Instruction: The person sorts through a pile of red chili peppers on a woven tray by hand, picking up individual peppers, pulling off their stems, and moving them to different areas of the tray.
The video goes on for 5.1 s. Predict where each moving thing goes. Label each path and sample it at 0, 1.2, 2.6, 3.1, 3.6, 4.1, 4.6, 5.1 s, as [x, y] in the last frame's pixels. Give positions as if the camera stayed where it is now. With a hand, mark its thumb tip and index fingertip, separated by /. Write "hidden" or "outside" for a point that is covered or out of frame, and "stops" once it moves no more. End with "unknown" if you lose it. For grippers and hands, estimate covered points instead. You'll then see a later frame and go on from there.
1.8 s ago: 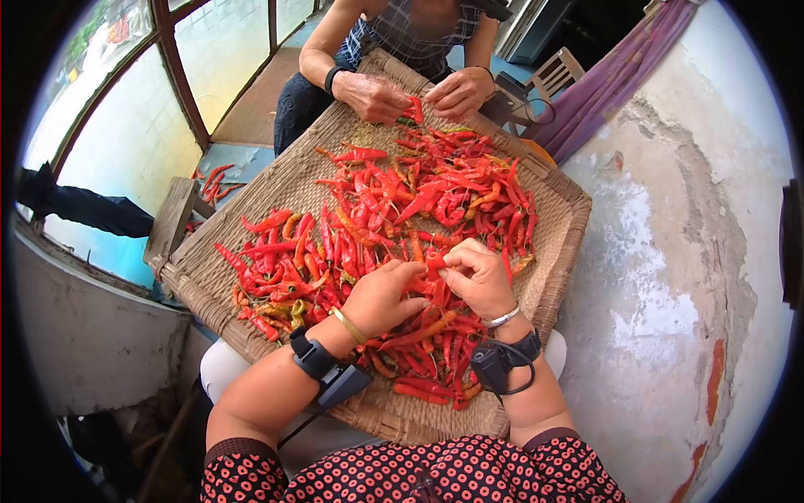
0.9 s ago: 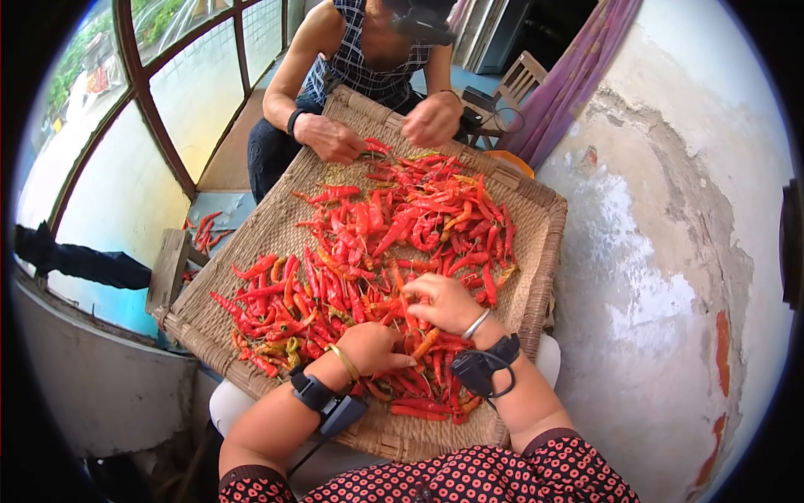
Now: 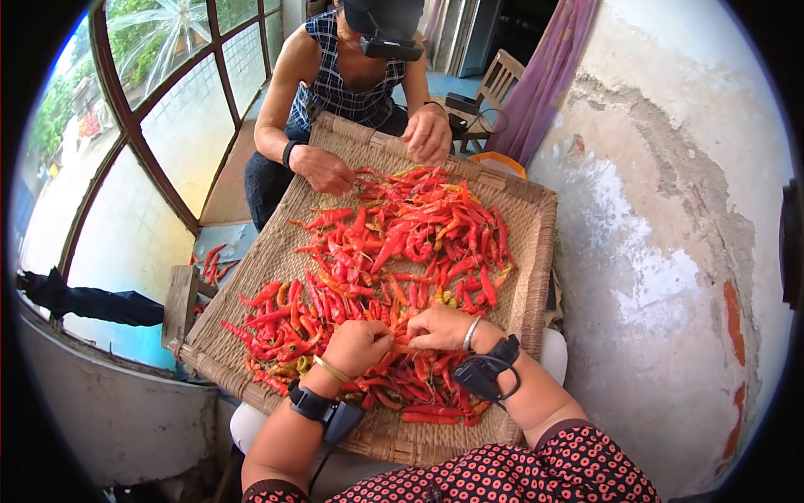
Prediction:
left hand: [390, 338]/[387, 336] [384, 324]/[389, 315] [381, 319]/[384, 323] [398, 348]/[401, 333] [387, 348]/[391, 339] [360, 310]/[365, 305] [379, 333]/[383, 314] [402, 346]/[402, 311]
right hand: [412, 347]/[414, 338] [409, 363]/[415, 347] [411, 335]/[408, 332] [410, 361]/[411, 351] [413, 349]/[413, 341] [406, 360]/[402, 339] [419, 356]/[416, 350] [401, 329]/[398, 318]

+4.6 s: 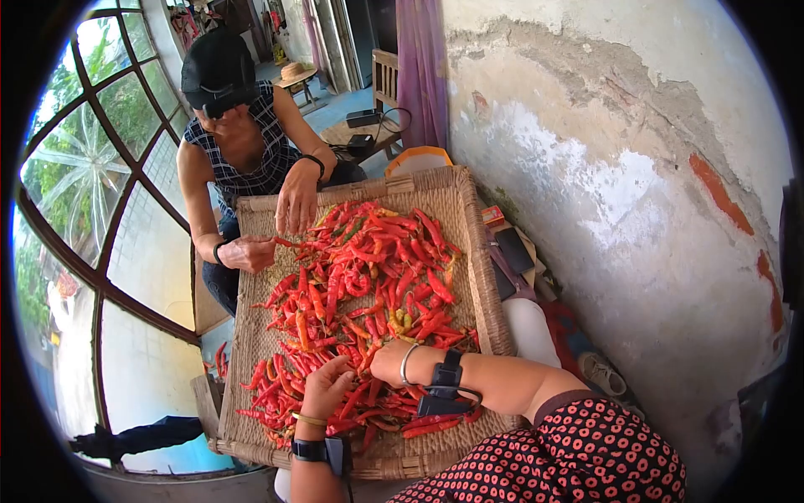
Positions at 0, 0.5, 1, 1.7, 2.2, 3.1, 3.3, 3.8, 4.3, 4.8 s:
orange-red chili pepper: hidden [360, 377] [322, 357] [320, 357] [269, 343] hidden hidden hidden hidden hidden
slim orange chili pepper: hidden hidden hidden hidden hidden hidden [344, 362] [294, 331] stops
left hand: [348, 373]/[345, 356] [365, 380]/[354, 350] [321, 358]/[331, 356] [320, 358]/[327, 357] [268, 345]/[273, 342] [361, 371]/[356, 365] [352, 367]/[350, 366] [296, 352]/[301, 355] [363, 372]/[362, 363] [377, 391]/[374, 377]
right hand: [394, 379]/[391, 374] [356, 367]/[351, 357] [358, 371]/[357, 359] [389, 383]/[385, 366] [394, 374]/[390, 371] [366, 373]/[370, 360] [364, 375]/[364, 360] [375, 370]/[378, 361] [388, 379]/[384, 367] [403, 388]/[398, 378]

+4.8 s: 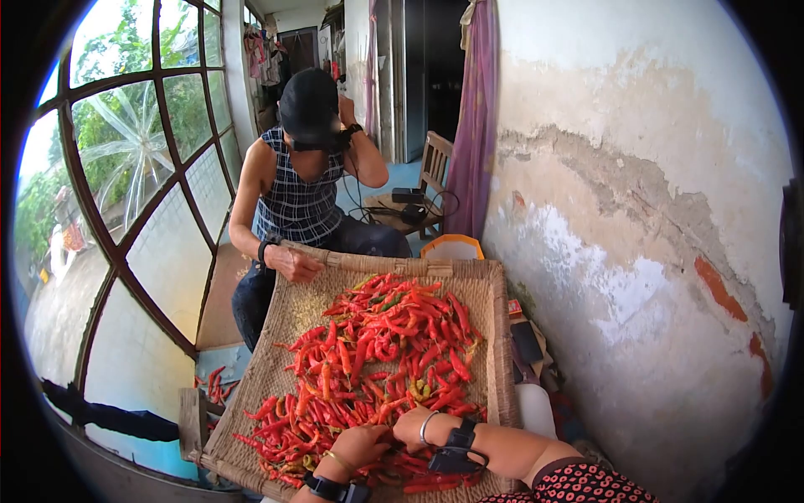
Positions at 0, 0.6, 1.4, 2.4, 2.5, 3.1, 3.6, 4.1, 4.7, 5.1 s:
red chili pepper: hidden [387, 439] [337, 376] hidden hidden hidden hidden hidden hidden hidden
left hand: [389, 446]/[388, 434] [386, 426]/[387, 419] [349, 400]/[356, 393] [391, 436]/[386, 411] [392, 437]/[386, 409] [387, 429]/[381, 416] [390, 431]/[384, 419] [389, 430]/[385, 420] [382, 428]/[372, 423] [387, 434]/[375, 429]
right hand: [412, 448]/[408, 438] [378, 408]/[380, 400] [390, 401]/[393, 396] [404, 413]/[407, 410] [395, 417]/[400, 412] [383, 416]/[387, 416] [389, 419]/[387, 415] [399, 417]/[401, 406] [404, 417]/[402, 405] [406, 420]/[405, 411]

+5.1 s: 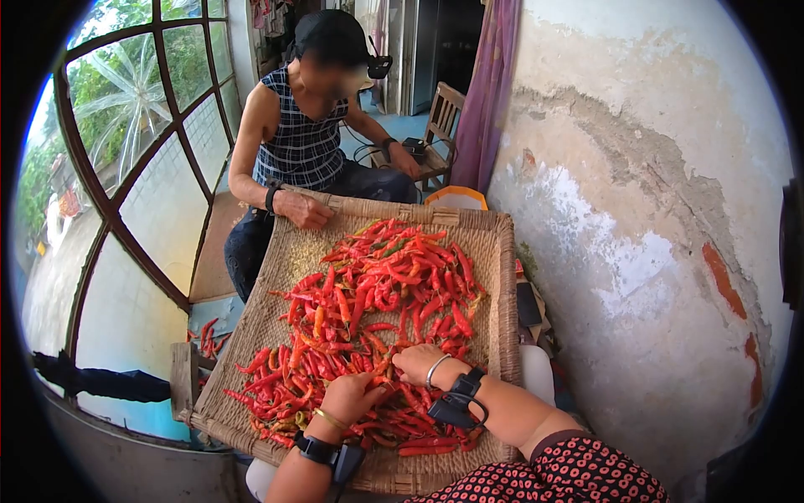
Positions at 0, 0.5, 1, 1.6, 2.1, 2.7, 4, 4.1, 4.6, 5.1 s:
yellow-green chili pepper: hidden hidden hidden hidden hidden hidden [401, 400] [401, 400] [397, 396] [412, 378]
left hand: [385, 390]/[373, 385] [389, 391]/[373, 386] [386, 391]/[377, 383] [364, 371]/[353, 355] [387, 385]/[387, 377] [386, 392]/[389, 394] [396, 394]/[399, 391] [390, 395]/[390, 391] [400, 397]/[399, 389] [412, 400]/[411, 391]
right hand: [405, 376]/[403, 366] [397, 363]/[390, 360] [400, 369]/[387, 365] [391, 360]/[374, 332] [370, 363]/[358, 339] [385, 373]/[380, 366] [410, 382]/[405, 376] [407, 384]/[405, 381] [401, 382]/[397, 375] [408, 378]/[400, 373]

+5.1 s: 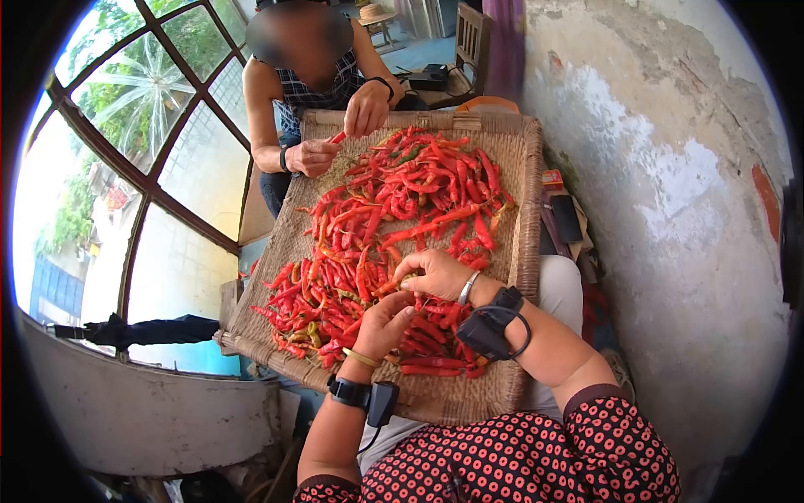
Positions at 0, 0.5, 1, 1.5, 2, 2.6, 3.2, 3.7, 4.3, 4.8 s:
yellow-green chili pepper: [407, 284] [398, 292] [341, 229] [341, 229] [341, 229] [341, 229] [341, 229] hidden hidden hidden
red chili pepper: hidden hidden hidden [418, 293] [395, 281] hidden hidden hidden hidden hidden
left hand: [413, 310]/[416, 301] [403, 305]/[408, 309] [351, 261]/[358, 254] [413, 299]/[409, 284] [399, 289]/[391, 277] [326, 266]/[340, 252] [422, 307]/[421, 296] [397, 286]/[402, 291] [415, 296]/[408, 284] [424, 318]/[418, 305]
right hand: [405, 284]/[399, 279] [401, 263]/[394, 251] [428, 287]/[424, 274] [438, 297]/[437, 289] [408, 277]/[414, 272] [425, 266]/[432, 258] [444, 291]/[451, 284] [409, 297]/[420, 301] [426, 249]/[432, 235] [429, 307]/[436, 291]

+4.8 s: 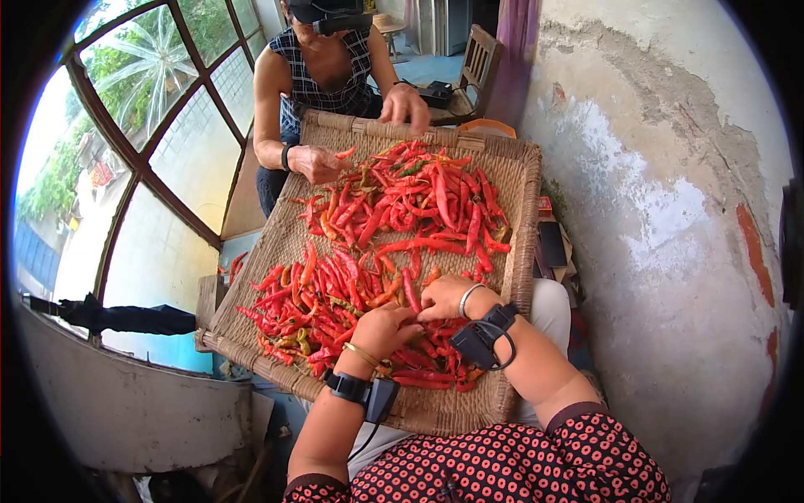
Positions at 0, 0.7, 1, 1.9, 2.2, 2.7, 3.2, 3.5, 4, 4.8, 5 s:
long red chili pepper: hidden hidden hidden hidden hidden hidden hidden hidden [406, 346] [400, 343] [389, 333]
red chili pepper: hidden hidden [418, 306] [412, 304] [393, 288] hidden hidden hidden hidden hidden hidden
left hand: [419, 330]/[414, 317] [422, 321]/[415, 300] [424, 313]/[423, 303] [403, 308]/[407, 310] [393, 295]/[397, 299] [388, 299]/[386, 301] [405, 346]/[402, 329] [400, 339]/[397, 329] [395, 325]/[394, 320] [393, 333]/[393, 341] [385, 320]/[387, 331]
right hand: [424, 319]/[430, 304] [420, 296]/[421, 294] [413, 297]/[411, 297] [426, 267]/[426, 268] [416, 259]/[417, 233] [414, 301]/[418, 302] [417, 293]/[422, 281] [415, 305]/[424, 292] [416, 279]/[416, 280] [403, 312]/[393, 303] [408, 326]/[396, 323]

